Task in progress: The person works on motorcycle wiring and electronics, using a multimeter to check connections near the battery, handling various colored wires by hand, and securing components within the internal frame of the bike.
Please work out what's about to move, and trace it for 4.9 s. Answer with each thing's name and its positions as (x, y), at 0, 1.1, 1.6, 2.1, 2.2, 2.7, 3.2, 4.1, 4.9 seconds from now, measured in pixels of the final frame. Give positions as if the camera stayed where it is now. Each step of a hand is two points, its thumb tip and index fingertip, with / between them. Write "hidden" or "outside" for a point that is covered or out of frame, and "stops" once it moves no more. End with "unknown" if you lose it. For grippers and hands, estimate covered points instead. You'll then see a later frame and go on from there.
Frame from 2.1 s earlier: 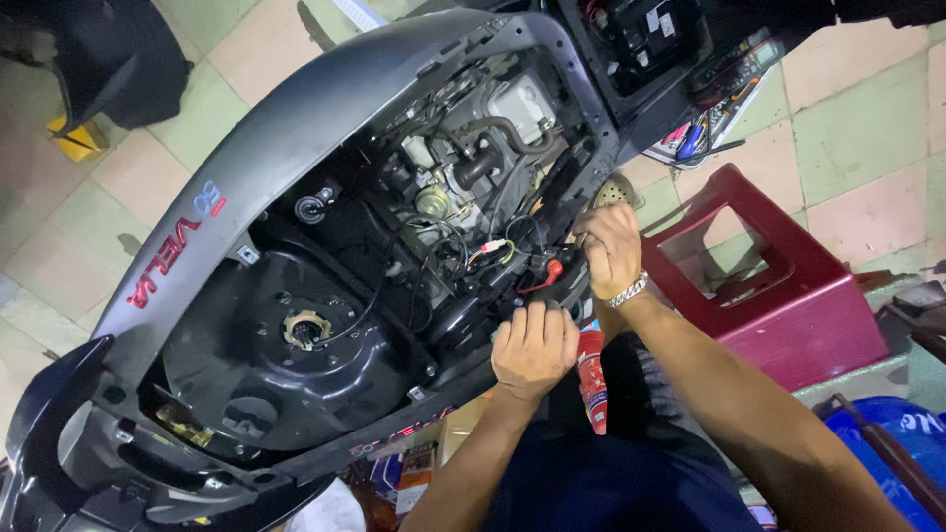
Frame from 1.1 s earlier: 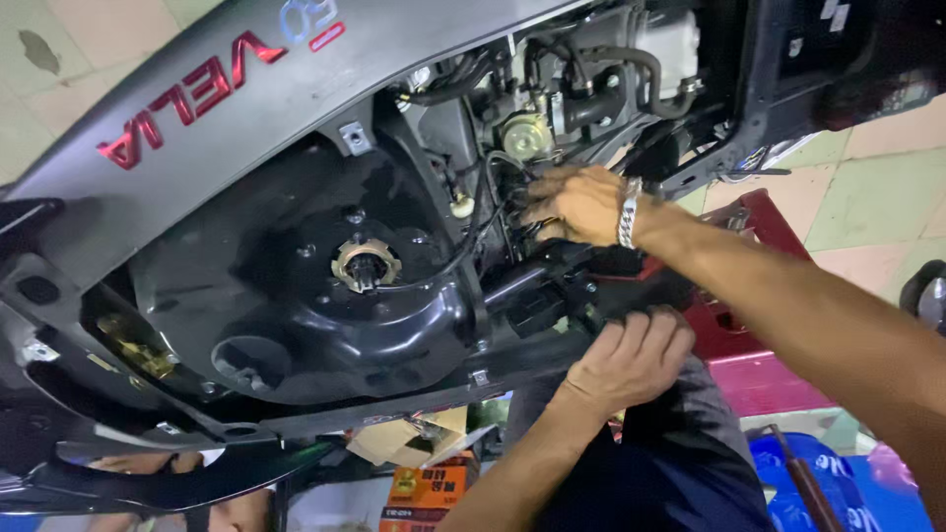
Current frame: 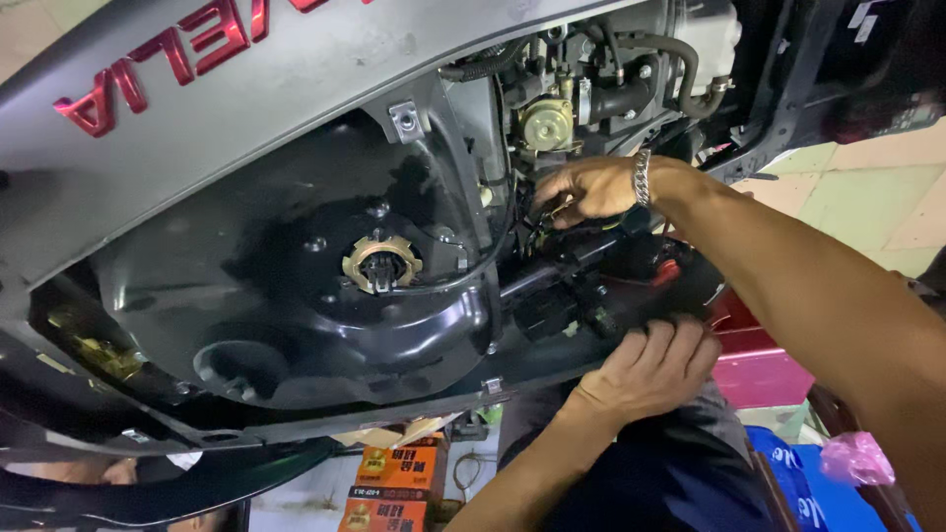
thin engine wires with red and white connector: (559, 210) (564, 211) (556, 206) (872, 386) stops
left hand: (699, 340)/(690, 333) (693, 346)/(679, 336) (668, 330)/(661, 327) (814, 420)/(793, 421) (841, 447)/(832, 439) outside outside outside outside
right hand: (555, 230)/(534, 211) (548, 210)/(533, 200) (533, 221)/(514, 210) (930, 400)/(929, 365) outside outside outside outside outside

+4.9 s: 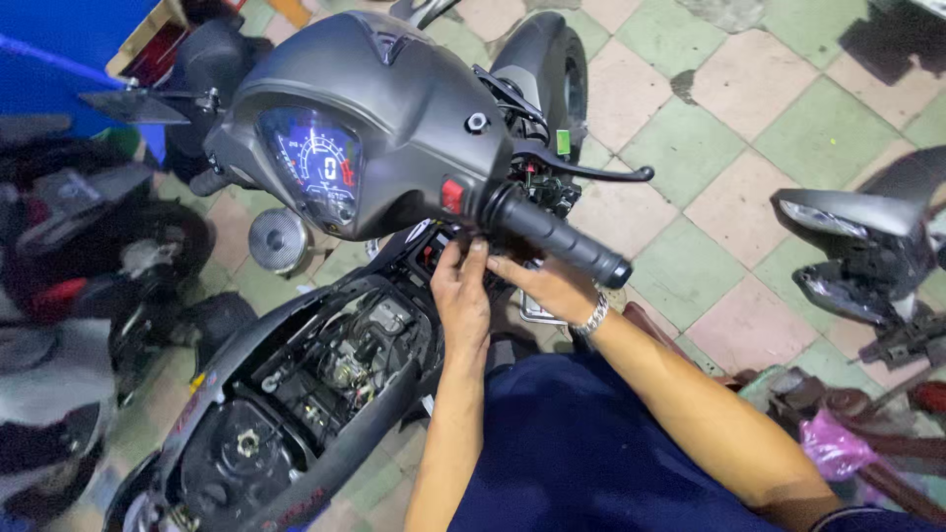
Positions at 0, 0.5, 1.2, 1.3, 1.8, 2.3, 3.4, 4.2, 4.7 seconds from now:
black brake lever: (588, 170) (588, 170) (588, 170) (588, 170) (519, 174) (520, 161) (530, 156) (536, 166) (519, 190)
left hand: (483, 245)/(487, 235) (457, 233)/(457, 219) (446, 260)/(438, 263) (447, 263)/(439, 266) (452, 264)/(441, 266) (455, 267)/(443, 267) (463, 264)/(444, 259) (438, 254)/(423, 237) (436, 283)/(432, 256)
right hand: (495, 265)/(503, 235) (595, 161)/(506, 227) (566, 171)/(503, 237) (570, 165)/(490, 257) (559, 188)/(504, 251) (557, 185)/(484, 221) (560, 173)/(506, 239) (552, 249)/(571, 223) (514, 259)/(526, 183)

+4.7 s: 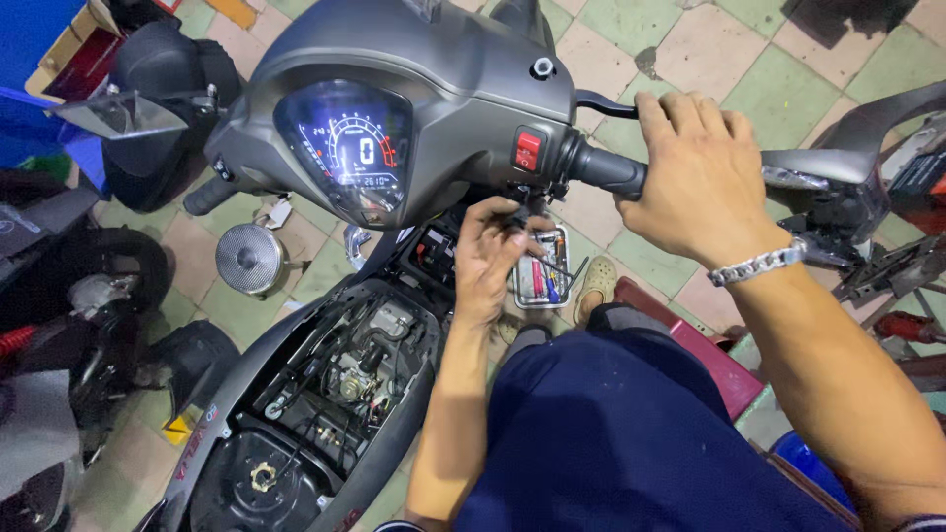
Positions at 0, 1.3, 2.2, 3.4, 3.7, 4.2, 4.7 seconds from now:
red plastic stool: (695, 343) (695, 343) (695, 343) (652, 327) (658, 286) (643, 247) (654, 249)
black brake lever: (628, 109) (634, 125) (644, 107) (697, 61) stops
left hand: (522, 236)/(512, 204) (541, 235)/(531, 210) (541, 239)/(521, 199) (709, 253)/(691, 252) (715, 246)/(697, 244) (694, 244)/(680, 236) (646, 196)/(624, 191)
right hand: (622, 197)/(644, 97) (640, 194)/(646, 127) (640, 191)/(649, 113) (684, 187)/(673, 184) (661, 192)/(656, 184) (626, 179)/(617, 170) (625, 131)/(612, 107)

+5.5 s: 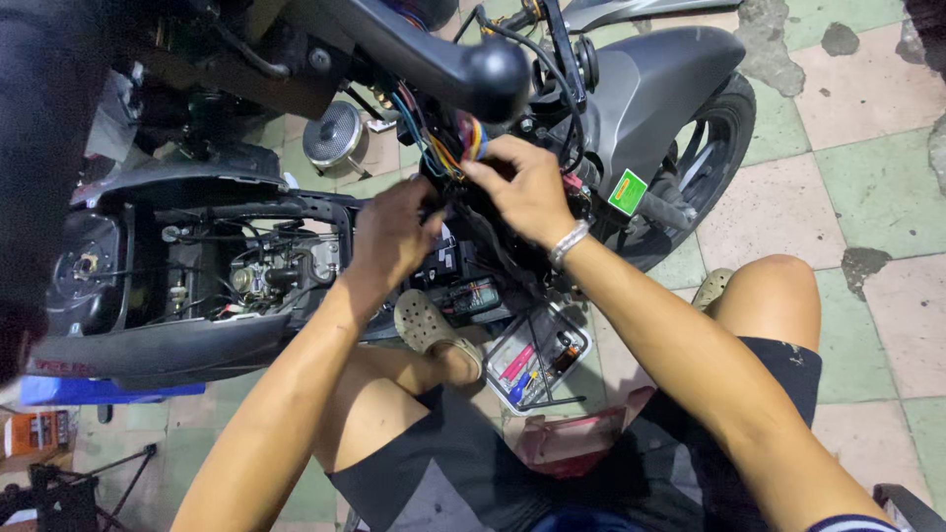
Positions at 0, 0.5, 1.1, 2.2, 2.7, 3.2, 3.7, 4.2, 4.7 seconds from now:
bundle of multicolored wires: (451, 140) (450, 120) (440, 112) (442, 101) (451, 96) (457, 94) stops
left hand: (443, 212)/(433, 190) (457, 189)/(439, 156) (430, 132)/(421, 116) (442, 126)/(440, 115) (433, 132)/(433, 128) (438, 104)/(404, 93) (426, 96)/(398, 82) (422, 101)/(412, 75) (417, 106)/(414, 80)
right hand: (462, 173)/(470, 158) (483, 157)/(482, 151) (456, 136)/(464, 136) (466, 129)/(459, 119) (469, 122)/(460, 124) (475, 114)/(458, 114) (475, 107)/(466, 112) (479, 109)/(471, 108) (488, 110)/(467, 119)

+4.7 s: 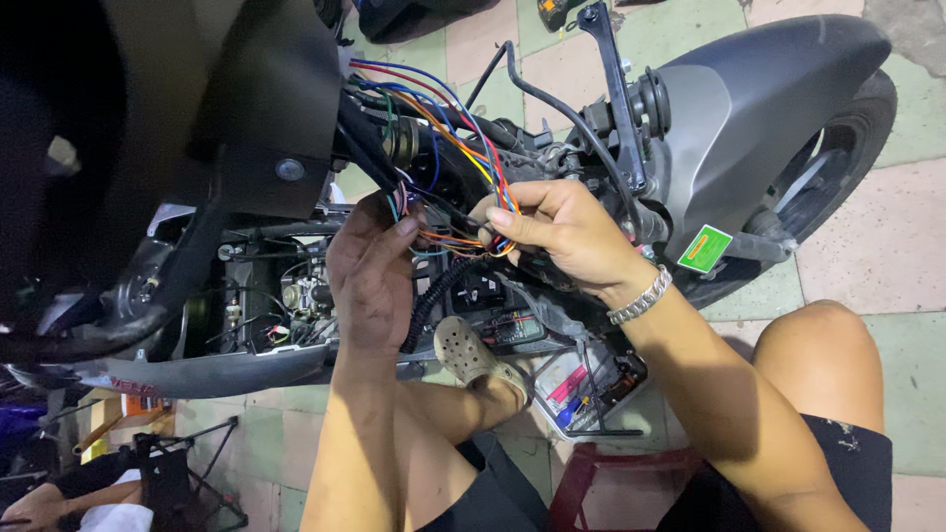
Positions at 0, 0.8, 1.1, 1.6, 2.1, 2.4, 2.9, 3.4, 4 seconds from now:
bundle of multicolored wires: (473, 170) (468, 172) (461, 179) (385, 196) (421, 231) (396, 263) (410, 256) (415, 255) (402, 265)
left hand: (407, 225)/(407, 190) (411, 230)/(376, 172) (388, 221)/(376, 176) (406, 253)/(383, 218) (396, 258)/(388, 228) (399, 263)/(392, 225) (399, 274)/(386, 231) (400, 256)/(382, 224) (391, 263)/(344, 226)
right hand: (497, 215)/(477, 216) (496, 212)/(475, 201) (494, 220)/(476, 201) (387, 250)/(409, 203) (443, 214)/(434, 190) (401, 307)/(389, 257) (431, 283)/(416, 233) (437, 294)/(418, 240) (429, 298)/(408, 262)

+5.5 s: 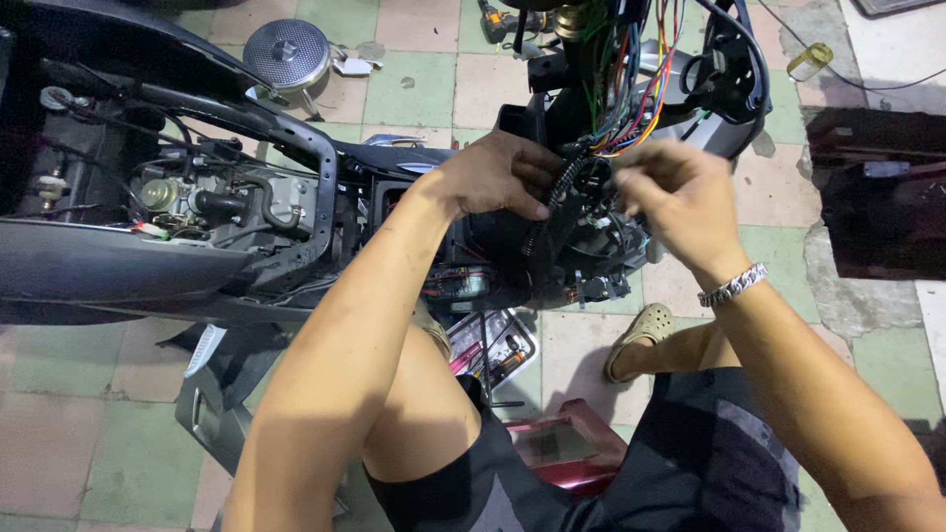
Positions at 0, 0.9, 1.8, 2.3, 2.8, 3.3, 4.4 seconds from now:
black corrugated wire sleeve: (556, 192) (563, 204) (567, 188) (565, 186) (557, 192) (555, 187) (540, 228)
left hand: (536, 219)/(561, 168) (540, 238)/(546, 228) (545, 247)/(544, 219) (541, 243)/(545, 226) (523, 243)/(535, 217) (538, 249)/(528, 204) (530, 223)/(524, 219)
right hand: (628, 168)/(628, 159) (568, 241)/(568, 235) (565, 231)/(568, 239) (572, 229)/(568, 233) (574, 231)/(568, 229) (556, 232)/(553, 227) (525, 276)/(520, 281)

